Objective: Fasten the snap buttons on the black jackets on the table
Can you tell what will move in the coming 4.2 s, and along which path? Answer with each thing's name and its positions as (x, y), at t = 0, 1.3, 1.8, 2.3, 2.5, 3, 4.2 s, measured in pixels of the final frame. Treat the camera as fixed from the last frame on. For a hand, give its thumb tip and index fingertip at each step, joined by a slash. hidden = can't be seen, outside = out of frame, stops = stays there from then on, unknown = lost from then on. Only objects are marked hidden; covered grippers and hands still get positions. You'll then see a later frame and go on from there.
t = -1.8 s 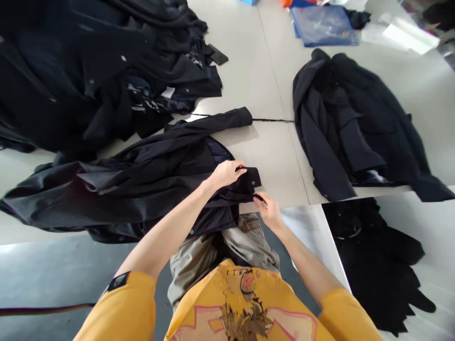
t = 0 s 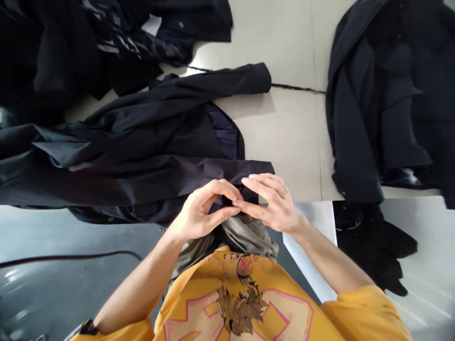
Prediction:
left hand: (237, 210)/(236, 202) (225, 199)/(225, 198) (230, 200)/(234, 204) (226, 197)/(228, 207) (222, 196)/(225, 201) (235, 194)/(232, 199) (259, 177)/(257, 169)
right hand: (243, 206)/(232, 207) (233, 214)/(220, 215) (232, 211)/(227, 212) (233, 211)/(226, 210) (235, 211)/(229, 211) (234, 213)/(227, 215) (256, 207)/(250, 203)

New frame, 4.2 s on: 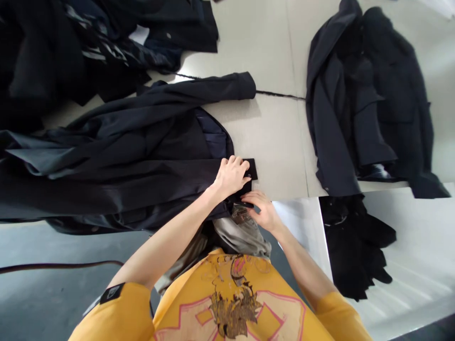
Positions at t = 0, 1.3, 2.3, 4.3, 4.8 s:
black jacket: (124, 163) (114, 170) (108, 175) (77, 174) (75, 174)
left hand: (249, 178)/(247, 170) (246, 171)/(246, 170) (246, 165)/(246, 168) (277, 161)/(277, 165) (276, 174)/(274, 177)
right hand: (247, 207)/(241, 203) (247, 173)/(258, 187) (244, 172)/(255, 187) (250, 175)/(252, 180) unknown

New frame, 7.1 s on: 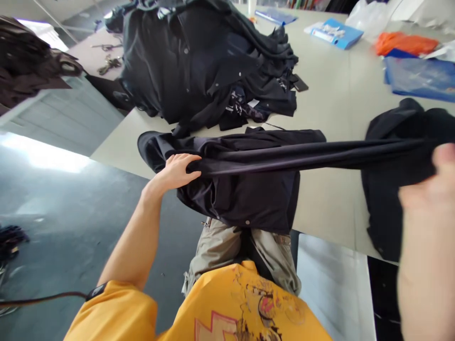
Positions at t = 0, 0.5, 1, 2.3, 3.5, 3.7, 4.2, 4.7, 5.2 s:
black jacket: (231, 180) (253, 183) (243, 170) stops
left hand: (200, 173)/(203, 160) (198, 139)/(202, 140) (245, 160)/(247, 161) (265, 218)/(266, 224) (264, 206)/(266, 213) (264, 207)/(267, 208) (266, 203)/(263, 211) (258, 203)/(260, 210) (262, 204)/(266, 203)

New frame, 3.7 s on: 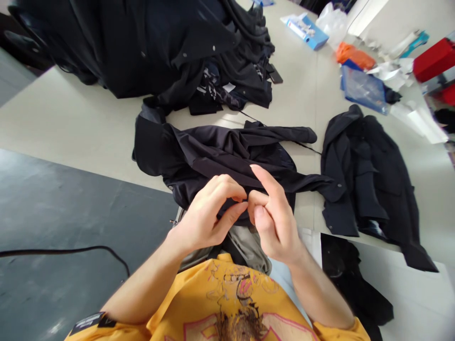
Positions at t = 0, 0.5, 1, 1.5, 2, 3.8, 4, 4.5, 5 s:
black jacket: (220, 161) (220, 161) (220, 161) (220, 161) (220, 161) (243, 176) (242, 170) (244, 170) (246, 166)
left hand: (243, 203)/(247, 204) (245, 199)/(241, 206) (236, 198)/(239, 207) (240, 199)/(245, 198) (237, 201)/(237, 210) (151, 109)/(144, 102) (174, 208)/(178, 200) (219, 185)/(220, 182) (215, 174)/(210, 162)
right hand: (256, 209)/(254, 165) (249, 203)/(244, 161) (250, 208)/(244, 165) (256, 204)/(249, 162) (244, 208)/(232, 171) (313, 154)/(305, 152) (286, 197)/(280, 199) (266, 194)/(255, 202) (257, 198)/(252, 197)

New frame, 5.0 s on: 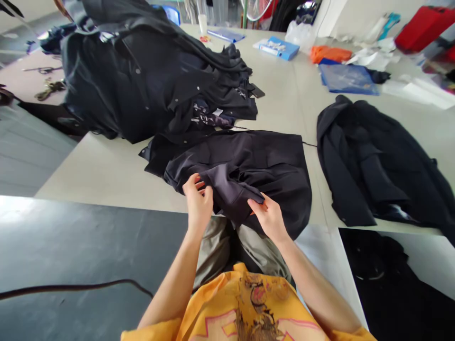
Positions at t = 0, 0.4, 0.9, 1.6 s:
left hand: (210, 187)/(204, 178) (233, 208)/(237, 191) (232, 204)/(236, 199) (247, 219)/(242, 213)
right hand: (248, 200)/(246, 201) (245, 209)/(242, 192) (247, 200)/(239, 198) (229, 204)/(255, 219)

